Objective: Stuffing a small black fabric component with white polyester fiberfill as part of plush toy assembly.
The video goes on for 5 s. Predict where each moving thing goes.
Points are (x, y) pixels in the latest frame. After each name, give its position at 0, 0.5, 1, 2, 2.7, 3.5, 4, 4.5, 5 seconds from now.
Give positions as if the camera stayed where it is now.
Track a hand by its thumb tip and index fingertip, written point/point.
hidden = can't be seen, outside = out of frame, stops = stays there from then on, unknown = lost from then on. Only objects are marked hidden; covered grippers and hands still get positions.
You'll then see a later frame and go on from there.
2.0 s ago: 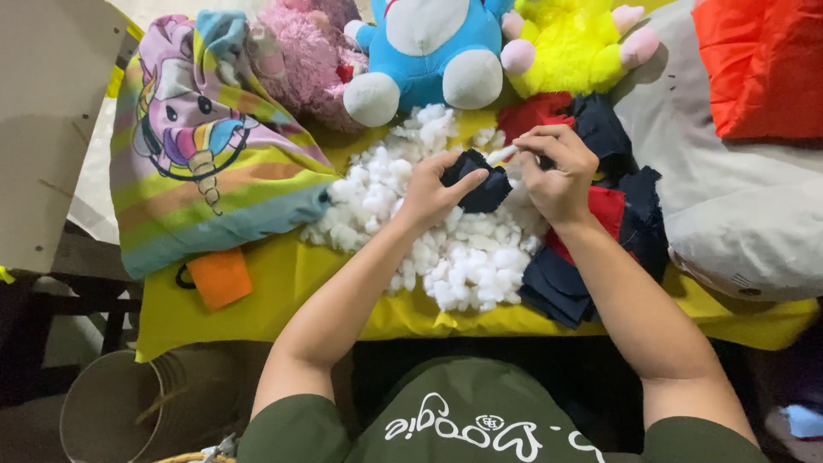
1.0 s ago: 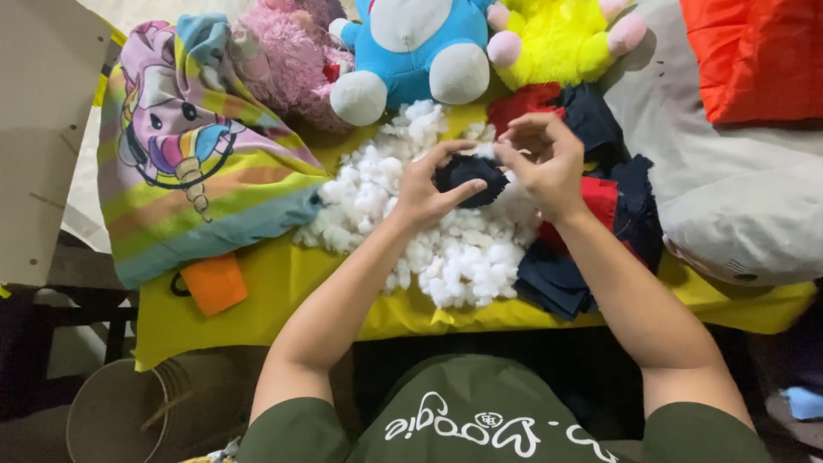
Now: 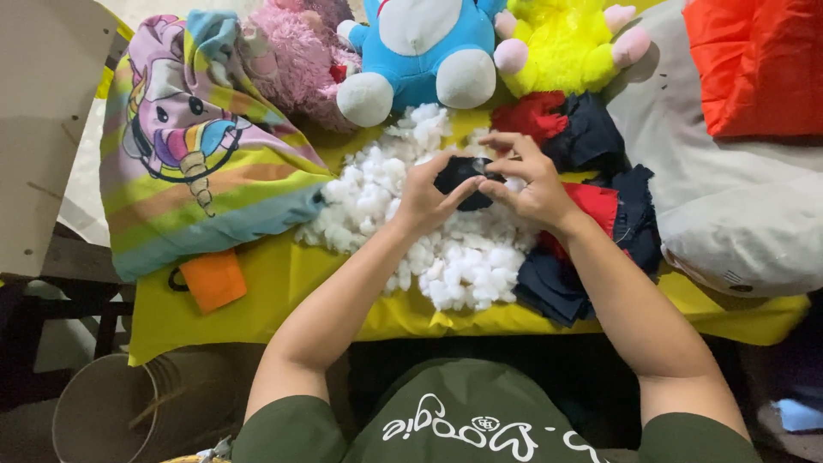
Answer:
small black fabric pouch: (465, 181) (469, 182) (469, 186) (485, 164) (536, 147) (571, 132) (600, 123) (591, 122) (537, 151)
left hand: (477, 174)/(473, 158) (466, 162)/(473, 162) (468, 164)/(479, 158) (489, 166)/(485, 157) (527, 152)/(526, 150) (561, 131)/(570, 112) (534, 190)/(534, 190) (531, 176)/(529, 178) (512, 127)/(523, 114)
right hand: (476, 184)/(485, 175) (472, 191)/(484, 179) (469, 188)/(485, 181) (476, 179)/(488, 143) (504, 156)/(532, 120) (554, 145)/(585, 103) (577, 140)/(620, 103) (568, 138)/(607, 106) (507, 157)/(520, 132)

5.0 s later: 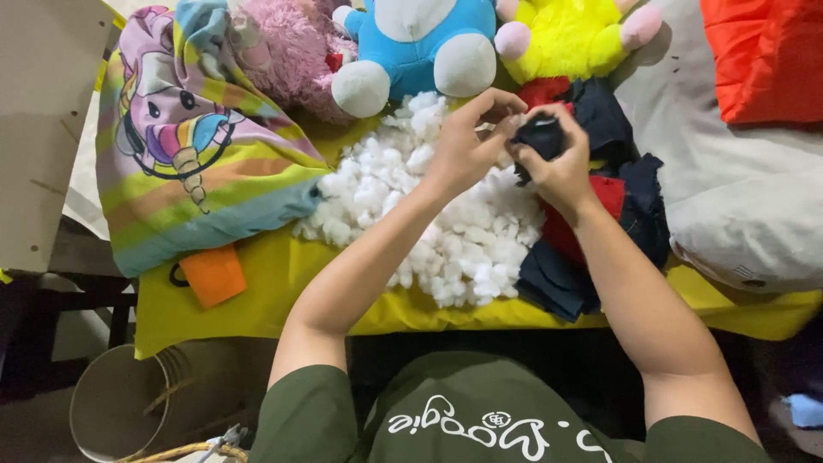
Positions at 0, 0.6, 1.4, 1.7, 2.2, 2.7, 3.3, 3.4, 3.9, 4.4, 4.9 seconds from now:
small black fabric pouch: (539, 140) (515, 162) (545, 143) (529, 153) (524, 154) (513, 155) (532, 149) (531, 148) (545, 140) (532, 137) (514, 154)
small white fiberfill tuft: (512, 125) (481, 157) (477, 160) (478, 152) (483, 157) (502, 141) (521, 139) (522, 137) hidden hidden hidden
left hand: (513, 115)/(524, 101) (463, 152)/(477, 148) (473, 156)/(477, 150) (466, 149)/(474, 137) (473, 158)/(477, 143) (504, 130)/(508, 121) (519, 130)/(522, 125) (519, 126)/(522, 123) (541, 145)/(536, 140) (518, 129)/(521, 125) (520, 143)/(517, 144)
right hand: (508, 147)/(521, 120) (498, 165)/(493, 153) (525, 124)/(526, 127) (499, 148)/(509, 130) (499, 150)/(509, 141) (476, 166)/(507, 117) (496, 145)/(524, 120) (494, 144)/(524, 122) (508, 133)/(543, 114) (500, 149)/(522, 137) (480, 167)/(495, 153)

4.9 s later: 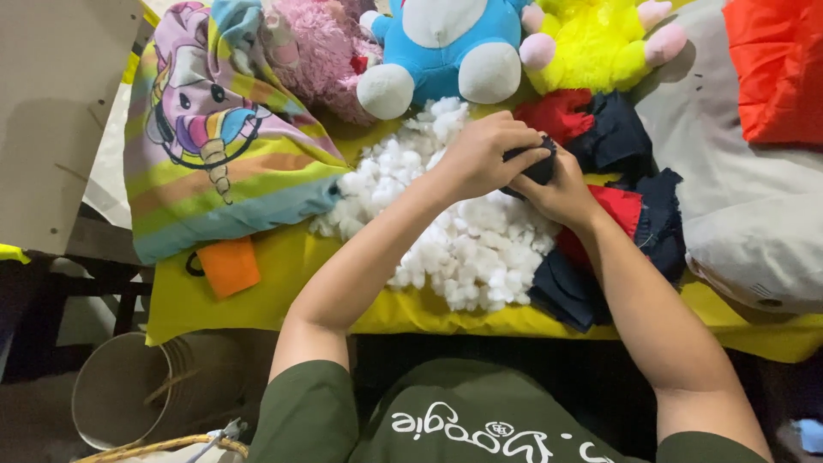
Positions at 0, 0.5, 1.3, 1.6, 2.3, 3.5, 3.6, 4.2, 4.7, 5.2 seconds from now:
small black fabric pouch: (534, 163) (553, 160) (529, 156) (519, 156) (496, 162) (499, 159) (499, 160) (495, 161) (510, 168) (506, 159)
left hand: (541, 153)/(538, 154) (552, 158)/(553, 153) (479, 142)/(497, 135) (496, 162)/(493, 136) (502, 177)/(495, 148) (492, 173)/(490, 140) (490, 173)/(491, 142) (489, 170)/(481, 143) (501, 172)/(510, 153) (490, 163)/(498, 158)
right hand: (498, 175)/(514, 162) (509, 176)/(528, 133) (528, 158)/(551, 144) (514, 159)/(535, 135) (510, 160)/(515, 144) (529, 150)/(525, 149) (524, 153)/(526, 148) (497, 171)/(510, 146) (499, 175)/(502, 158) (507, 172)/(516, 138)

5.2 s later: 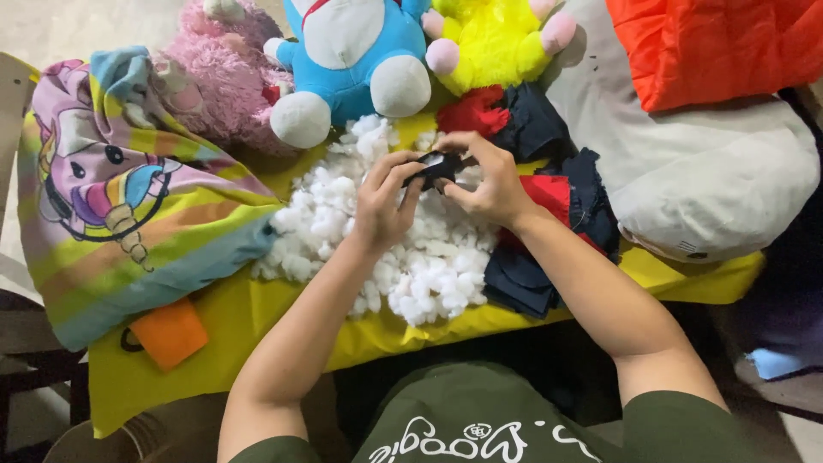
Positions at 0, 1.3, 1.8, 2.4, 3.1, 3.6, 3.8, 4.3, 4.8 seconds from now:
small black fabric pouch: (433, 168) (413, 171) (425, 179) (418, 196) (429, 192) stops
white fiberfill clump: hidden hidden (457, 134) (419, 171) (425, 167) (435, 181) (463, 138) (444, 151) (438, 162)
left hand: (419, 175)/(426, 168) (388, 162)/(393, 154) (423, 174)/(425, 165) (439, 192)/(431, 175) (421, 174)/(417, 188) (434, 185)/(430, 176) (435, 185)/(436, 176) (433, 182)/(432, 172) (439, 189)/(430, 172)
right hand: (439, 180)/(439, 146) (447, 162)/(446, 160) (471, 144)/(464, 126) (433, 177)/(425, 177) (459, 142)/(456, 143) (444, 171)/(430, 170) (467, 138)/(460, 129) (465, 139)/(459, 133) (445, 157)/(447, 164)

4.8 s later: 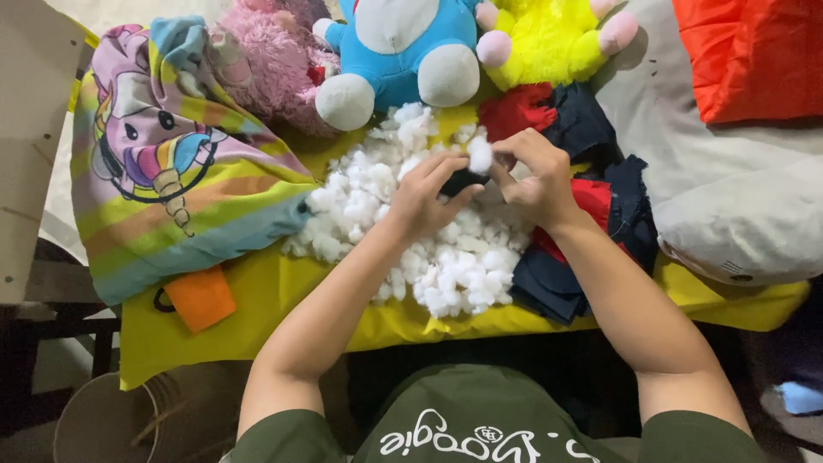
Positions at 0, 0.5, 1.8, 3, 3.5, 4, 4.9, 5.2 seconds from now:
left hand: (477, 184)/(470, 165) (465, 172)/(462, 168) (480, 187)/(475, 165) (469, 196)/(470, 152) (467, 197)/(472, 156) (466, 190)/(472, 154) (471, 197)/(477, 155) (469, 192)/(475, 145)
right hand: (487, 151)/(489, 158) (527, 128)/(518, 113) (497, 158)/(479, 153) (482, 167)/(482, 165) (462, 178)/(476, 170) (467, 175)/(478, 169) (449, 190)/(476, 174) (461, 180)/(473, 166)

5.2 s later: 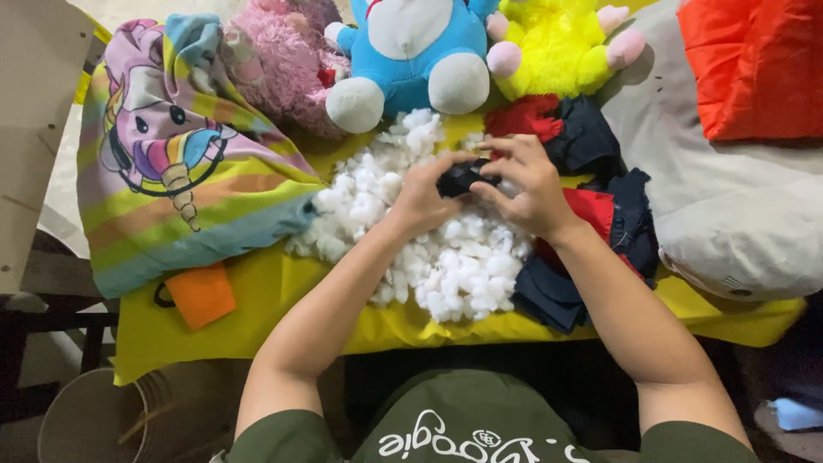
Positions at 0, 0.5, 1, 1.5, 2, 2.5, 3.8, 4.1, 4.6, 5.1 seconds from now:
left hand: (475, 198)/(483, 152) (469, 196)/(480, 159) (475, 189)/(478, 161) (473, 181)/(477, 162) (472, 180)/(466, 174) (470, 179)/(464, 177) (457, 167)/(467, 172) (454, 160)/(470, 157) stops
right hand: (468, 186)/(480, 173) (472, 182)/(484, 175) (480, 168)/(488, 172) (467, 189)/(487, 179) (473, 183)/(486, 174) (469, 190)/(478, 173) (460, 194)/(472, 182) (467, 186)/(474, 171) (468, 182)/(476, 194) (464, 189)/(473, 187)

